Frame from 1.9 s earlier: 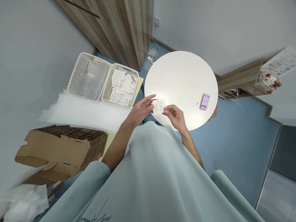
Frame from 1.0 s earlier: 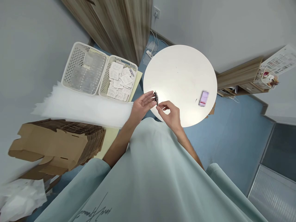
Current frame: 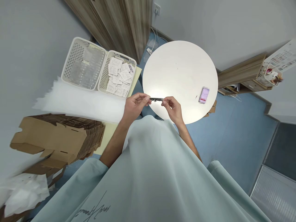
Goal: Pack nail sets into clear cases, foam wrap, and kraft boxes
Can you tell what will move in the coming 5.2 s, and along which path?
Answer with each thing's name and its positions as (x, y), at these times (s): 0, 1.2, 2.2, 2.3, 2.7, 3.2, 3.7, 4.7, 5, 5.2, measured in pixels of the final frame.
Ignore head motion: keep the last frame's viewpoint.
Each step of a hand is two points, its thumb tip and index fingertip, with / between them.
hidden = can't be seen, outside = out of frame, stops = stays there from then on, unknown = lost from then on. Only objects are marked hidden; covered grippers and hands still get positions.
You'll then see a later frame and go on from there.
left hand: (152, 96)/(149, 99) (154, 92)/(152, 92) (150, 93)/(148, 92) (150, 95)/(148, 94) (147, 98)/(147, 91) (120, 88)/(121, 83) (90, 70)/(84, 64) (96, 58)/(90, 56) (83, 58)/(85, 48) (92, 58)/(82, 41)
right hand: (162, 100)/(162, 102) (164, 97)/(164, 97) (154, 97)/(157, 98) (152, 99)/(157, 99) (157, 103)/(159, 102) (141, 93)/(144, 93) (115, 84)/(122, 85) (123, 85)/(127, 87) stops

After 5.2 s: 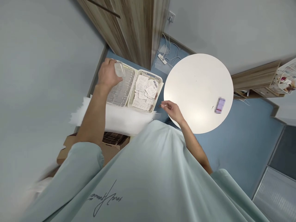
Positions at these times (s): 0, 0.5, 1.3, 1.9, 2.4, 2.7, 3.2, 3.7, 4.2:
clear hinged plastic case: (119, 70) (184, 108) (200, 125) (197, 123) (193, 118) (189, 117) (169, 121) (167, 123) (173, 120)
left hand: (126, 78)/(119, 63) (186, 116)/(184, 103) (203, 133)/(198, 122) (202, 132)/(197, 119) (192, 119)/(189, 116) (185, 116)/(185, 114) (162, 116)/(161, 112) (163, 121)/(160, 116) (170, 118)/(168, 115)
right hand: (161, 105)/(160, 104) (186, 117)/(184, 101) (201, 133)/(196, 119) (197, 131)/(193, 116) (197, 124)/(198, 109) (191, 127)/(196, 110) (177, 111)/(178, 105) (175, 113)/(175, 109) (183, 110)/(183, 109)

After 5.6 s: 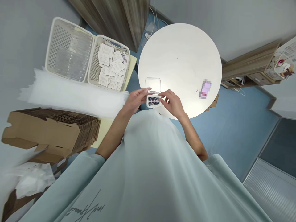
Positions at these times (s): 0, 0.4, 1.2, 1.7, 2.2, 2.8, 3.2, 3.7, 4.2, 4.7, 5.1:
white card of dark press-on nails: (154, 101) (153, 102) (156, 107) (156, 110) (157, 107) (156, 100) (156, 101) (156, 97) (151, 94) stops
clear hinged plastic case: (154, 96) (153, 97) (158, 102) (157, 104) (158, 103) (156, 100) (156, 101) (156, 97) (151, 94) stops
left hand: (150, 88)/(152, 89) (149, 91)/(151, 91) (152, 105)/(155, 104) (150, 100)/(155, 101) (154, 101)/(155, 99) (152, 97)/(154, 93) (152, 97)/(154, 92) (151, 100)/(148, 91) (146, 97)/(147, 92) (147, 99)/(148, 95) (141, 100)/(142, 97)
right hand: (158, 98)/(157, 96) (160, 93)/(159, 94) (163, 82)/(163, 87) (166, 88)/(164, 90) (168, 90)/(166, 91) (160, 109)/(161, 105) (159, 106)/(162, 106) (159, 100)/(160, 103) (153, 98)/(155, 99) (153, 101)/(153, 101) (154, 99)/(153, 98)

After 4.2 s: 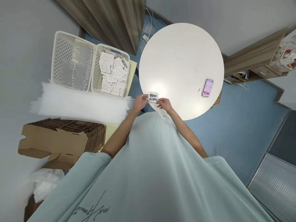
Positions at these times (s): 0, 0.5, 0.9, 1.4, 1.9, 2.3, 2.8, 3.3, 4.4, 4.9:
white foam wrap sheet: hidden hidden hidden hidden (69, 106) (69, 107) (89, 108) (120, 86) (169, 83) (169, 84)
left hand: (149, 100)/(149, 95) (149, 102)/(150, 97) (144, 104)/(145, 100) (110, 111)/(104, 107) (108, 113)/(107, 108) (103, 112)/(106, 111) (109, 115)/(109, 114) (147, 109)/(151, 112) (155, 100)/(158, 98) (149, 102)/(154, 95)
right hand: (155, 100)/(157, 102) (156, 103)/(156, 104) (156, 102)/(156, 101) (129, 107)/(128, 106) (120, 112)/(119, 111) (118, 109)/(118, 109) (110, 96)/(118, 94) (151, 92)/(154, 93) (177, 100)/(177, 104) (177, 103)/(178, 105)

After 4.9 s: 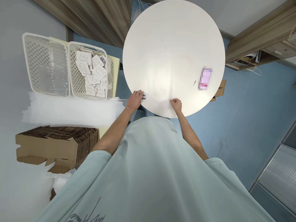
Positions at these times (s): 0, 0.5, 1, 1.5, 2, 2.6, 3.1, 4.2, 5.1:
white card of dark press-on nails: (144, 96) (144, 96) (156, 101) (156, 101) (155, 101) (155, 102) (154, 101) hidden hidden
clear hinged plastic case: (144, 96) (144, 96) (156, 101) (156, 101) (155, 101) (155, 102) (154, 101) hidden hidden
white foam wrap sheet: (160, 79) (160, 79) (160, 78) (159, 78) (155, 76) (154, 77) (154, 77) (155, 76) (150, 76)
left hand: (139, 101)/(144, 92) (144, 100)/(143, 90) (154, 105)/(156, 97) (153, 104)/(153, 95) (150, 101)/(150, 101) (149, 102)/(150, 103) (149, 102)/(150, 103) (155, 107)/(158, 100) (154, 103)/(155, 97)
right hand: (171, 100)/(172, 101) (171, 102)/(171, 103) (171, 104)/(171, 105) (162, 104)/(161, 105) (151, 105)/(150, 106) (160, 103)/(160, 103) (158, 102)/(159, 102) (158, 101)/(160, 102) (161, 102)/(156, 97)

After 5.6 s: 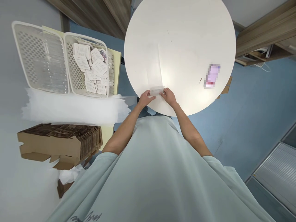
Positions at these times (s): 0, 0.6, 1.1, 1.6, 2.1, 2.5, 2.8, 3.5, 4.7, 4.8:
white foam wrap sheet: (154, 70) (153, 71) (155, 73) (158, 83) (157, 79) (158, 79) (157, 80) (157, 90) (157, 92) (156, 95)
left hand: (155, 97)/(154, 93) (151, 89)/(149, 89) (153, 92)/(156, 86) (154, 105)/(154, 96) (154, 93)/(152, 97) (157, 90)/(156, 83) (157, 94)/(160, 86) (154, 103)/(154, 97) (154, 100)/(158, 92) (155, 105)/(157, 95)
right hand: (160, 93)/(161, 94) (160, 88)/(159, 87) (161, 95)/(157, 87) (158, 105)/(159, 97) (161, 92)/(161, 95) (161, 90)/(158, 84) (159, 96)/(158, 86) (158, 103)/(159, 98) (159, 102)/(158, 92) (158, 105)/(158, 96)

